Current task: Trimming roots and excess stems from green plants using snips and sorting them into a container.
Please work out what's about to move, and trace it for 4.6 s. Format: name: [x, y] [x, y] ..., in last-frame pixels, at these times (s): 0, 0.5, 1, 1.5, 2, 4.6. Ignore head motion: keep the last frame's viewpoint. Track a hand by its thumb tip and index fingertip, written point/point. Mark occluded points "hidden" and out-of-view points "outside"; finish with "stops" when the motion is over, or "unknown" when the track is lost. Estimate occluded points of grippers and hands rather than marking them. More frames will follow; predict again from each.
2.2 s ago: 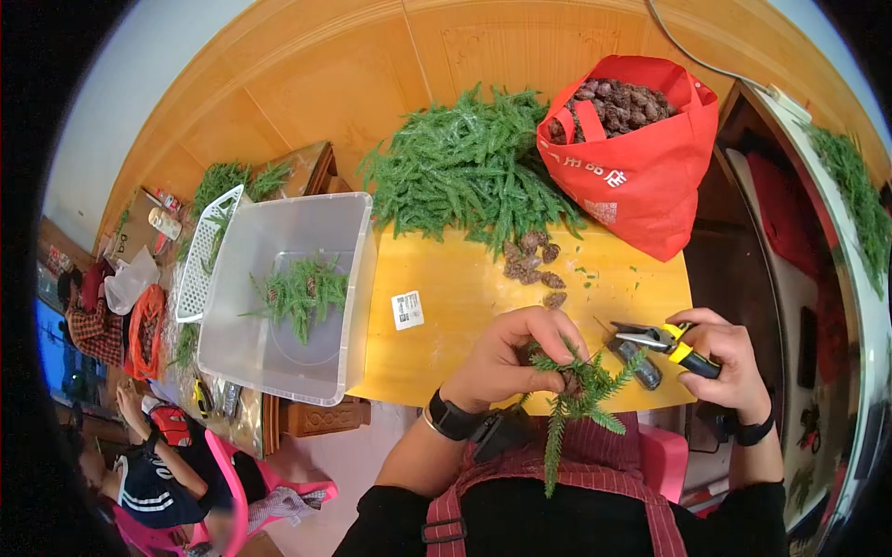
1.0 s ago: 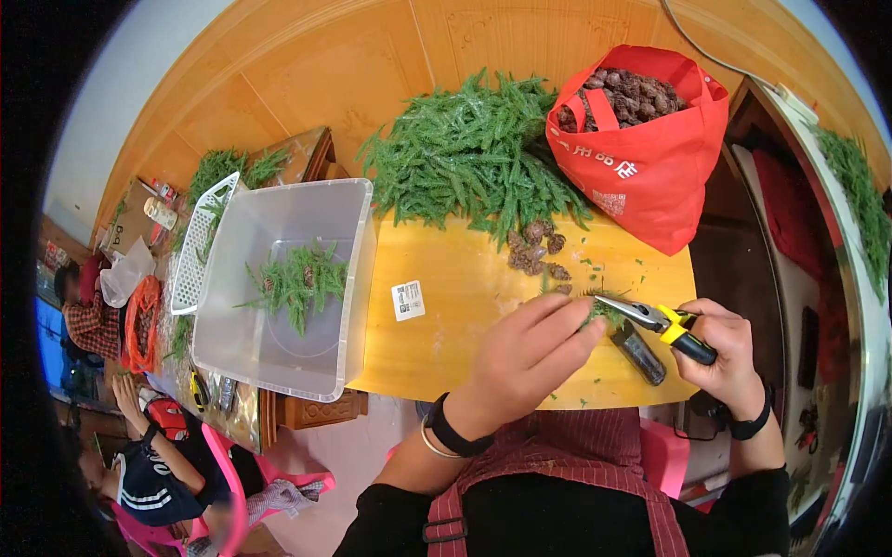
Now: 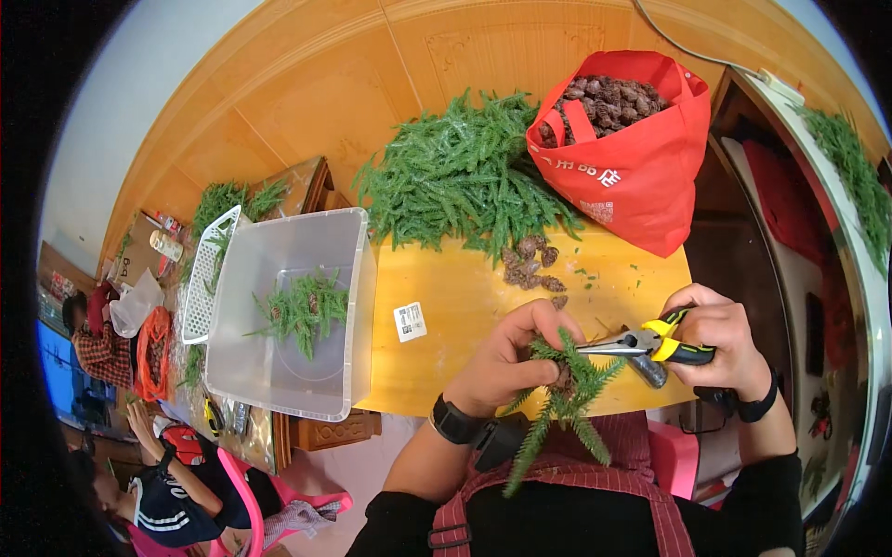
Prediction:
green fir sprig with pine cone: [564, 382] [563, 339] [558, 365] [553, 376] [553, 388] [557, 330]
left hand: [554, 370]/[545, 342] [564, 337]/[559, 298] [558, 342]/[564, 317] [572, 342]/[558, 338] [564, 378]/[565, 353] [568, 328]/[551, 311]

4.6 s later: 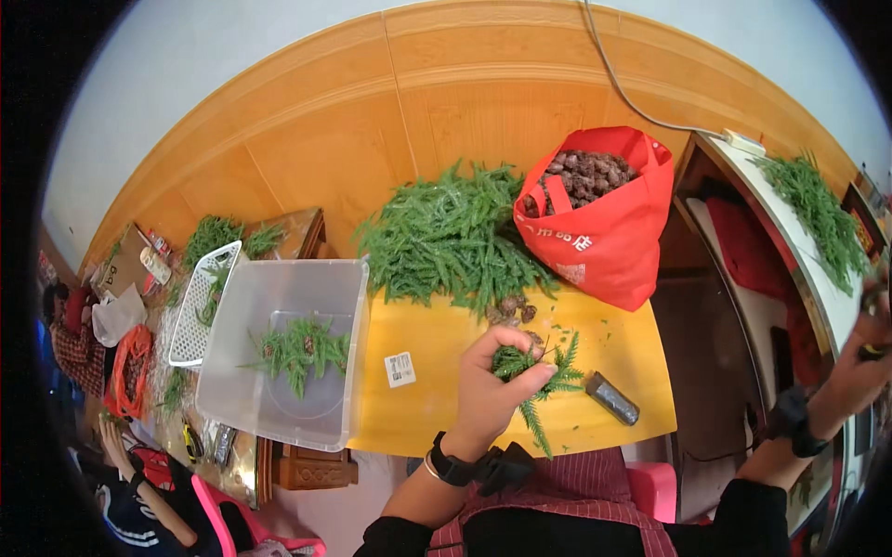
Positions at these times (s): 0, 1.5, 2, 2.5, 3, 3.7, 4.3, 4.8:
yellow and black needle-nose pliers: [875, 327] [614, 364] [615, 368] [617, 371] [610, 362] [610, 379] [611, 364] [608, 359]
green fir sprig with pine cone: [535, 370] [528, 367] [531, 403] [526, 397] [524, 392] [526, 410] [522, 392] [525, 378]
left hand: [545, 369]/[530, 354] [538, 367]/[526, 357] [541, 391]/[527, 385] [543, 391]/[530, 383] [534, 381]/[533, 372] [537, 396]/[535, 395] [534, 374]/[534, 369] [538, 371]/[535, 367]

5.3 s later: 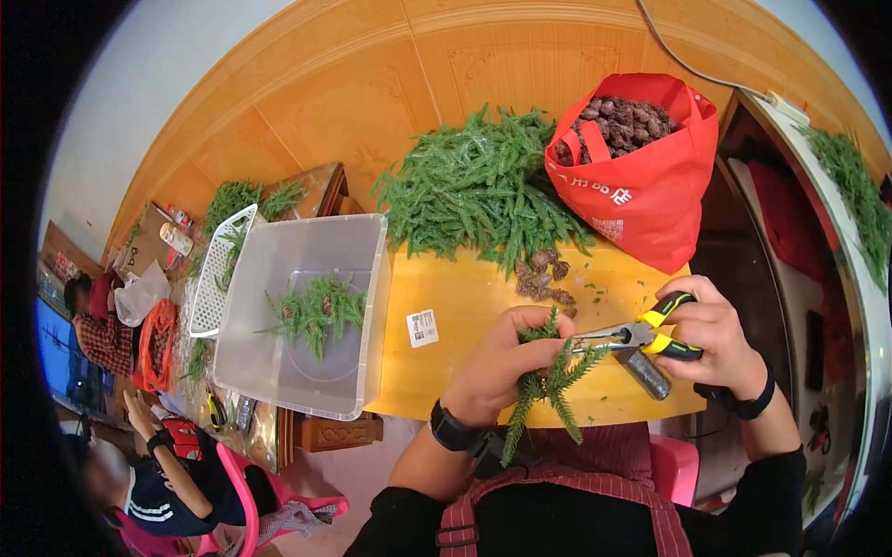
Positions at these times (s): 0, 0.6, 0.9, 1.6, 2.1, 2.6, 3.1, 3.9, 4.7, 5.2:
yellow and black needle-nose pliers: [647, 336] [649, 340] [646, 331] [642, 330] [649, 333] [651, 334] [651, 332] [650, 361] [648, 384] [665, 396]
green fir sprig with pine cone: [546, 373] [550, 381] [557, 341] [559, 335] [557, 345] [557, 342] [558, 342] [564, 334] [572, 343] [581, 365]
left hand: [562, 350]/[559, 344] [567, 359]/[572, 350] [573, 331]/[572, 324] [564, 324]/[562, 315] [566, 358]/[560, 328] [560, 357]/[556, 328] [560, 362]/[559, 329] [552, 347]/[554, 342] [557, 354]/[566, 350] [565, 368]/[574, 365]
right hand: [659, 360]/[674, 342] [660, 356]/[676, 344] [654, 363]/[670, 349] [653, 364]/[664, 352] [661, 365]/[677, 353] [666, 365]/[673, 345] [665, 358]/[677, 343] [672, 383]/[700, 365] [687, 374]/[704, 396] [705, 415]/[689, 444]

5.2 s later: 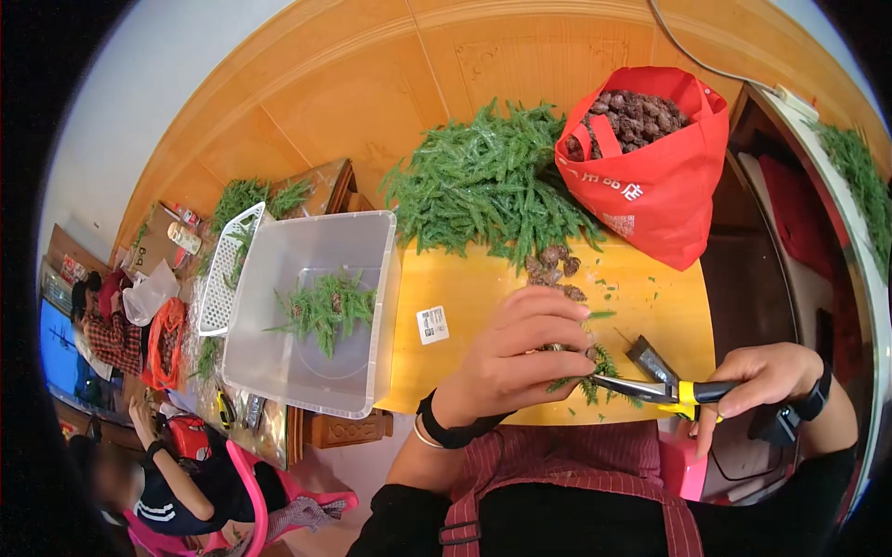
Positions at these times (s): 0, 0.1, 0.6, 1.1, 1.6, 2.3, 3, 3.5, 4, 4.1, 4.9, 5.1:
yellow and black needle-nose pliers: [675, 395] [675, 394] [678, 396] [718, 340] [651, 326] [655, 341] [648, 349] [645, 352] [638, 350] stops
green fir sprig with pine cone: [591, 365] [591, 366] [594, 364] [562, 357] [568, 356] [567, 363] [562, 370] [559, 370] [555, 370] [556, 370] [557, 364] [558, 362]
left hand: [575, 367]/[585, 365] [580, 369]/[587, 366] [579, 369]/[586, 366] [554, 361]/[555, 344] [561, 359]/[557, 340] [568, 361]/[562, 343] [566, 366]/[560, 353] [567, 361]/[558, 351] [564, 363]/[552, 349] [561, 362]/[549, 350] [557, 358]/[541, 345] [560, 364]/[545, 344]
right hand: [714, 415]/[697, 443] [715, 414]/[697, 442] [713, 432]/[699, 441] [736, 398]/[726, 394] [678, 361]/[684, 343] [680, 361]/[691, 348] [672, 369]/[685, 355] [666, 371]/[685, 360] [664, 374]/[684, 362] [662, 375]/[681, 362] [660, 370]/[673, 352] [666, 367]/[674, 347]

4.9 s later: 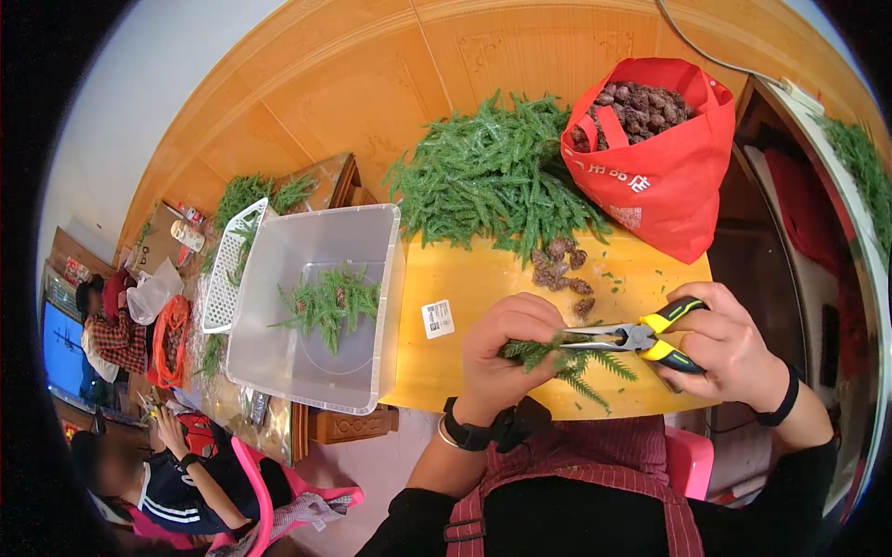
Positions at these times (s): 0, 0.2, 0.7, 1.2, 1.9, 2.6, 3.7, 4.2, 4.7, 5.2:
yellow and black needle-nose pliers: [647, 337] [650, 340] [658, 337] [688, 287] [700, 297] [686, 303] [668, 295] [664, 295] [680, 307] [694, 322]
green fir sprig with pine cone: [566, 358] [566, 356] [566, 353] [518, 329] [412, 358] [314, 317] [319, 311] stops
green fir sprig: hidden hidden hidden hidden hidden hidden hidden hidden [505, 224] [570, 290]
left hand: [566, 353]/[550, 339] [569, 359]/[554, 338] [575, 360]/[560, 331] [514, 345]/[492, 320] [381, 373]/[360, 366] [274, 332]/[276, 327] [516, 198]/[520, 190] [512, 148]/[516, 147] [494, 224]/[493, 213] [516, 285]/[506, 252]
right hand: [670, 365]/[683, 347] [676, 362]/[684, 342] [685, 355]/[709, 344] [706, 335]/[694, 312] [712, 324]/[716, 317] [706, 328]/[722, 321] [676, 321]/[691, 317] [675, 340]/[685, 324] [679, 323]/[685, 303] [593, 299]/[594, 272]

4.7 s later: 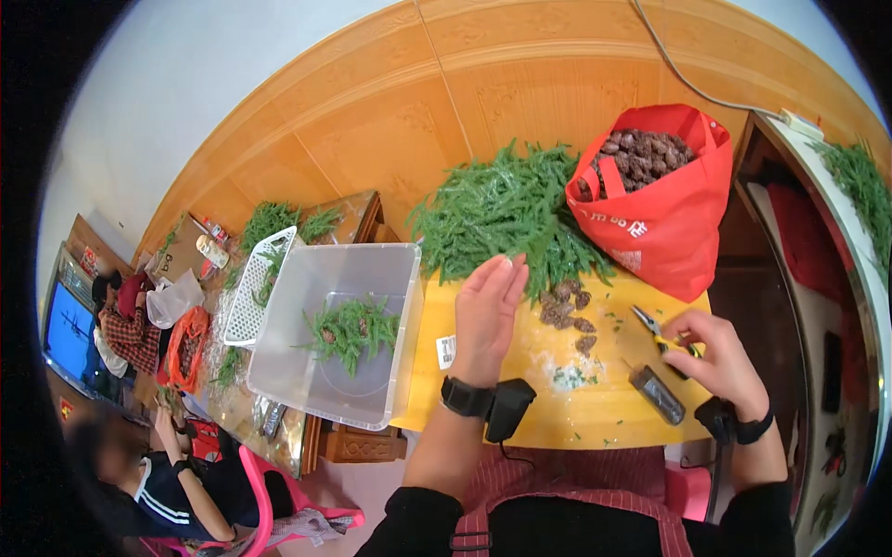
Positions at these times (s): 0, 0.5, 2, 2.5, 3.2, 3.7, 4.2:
green fir sprig: [513, 267] [568, 326] [574, 324] [575, 332] [569, 325] [576, 319] [582, 322]
left hand: [503, 267]/[503, 257] [518, 319]/[511, 291] [565, 364]/[551, 314] [556, 353]/[553, 346] [551, 344]/[536, 329] [573, 352]/[566, 330] [563, 345]/[560, 323]
right hand: [669, 356]/[674, 337] [588, 334]/[591, 310] [592, 348]/[586, 337] [593, 348]/[591, 334] [592, 351]/[598, 336] [586, 358]/[594, 357] [618, 363]/[621, 357]

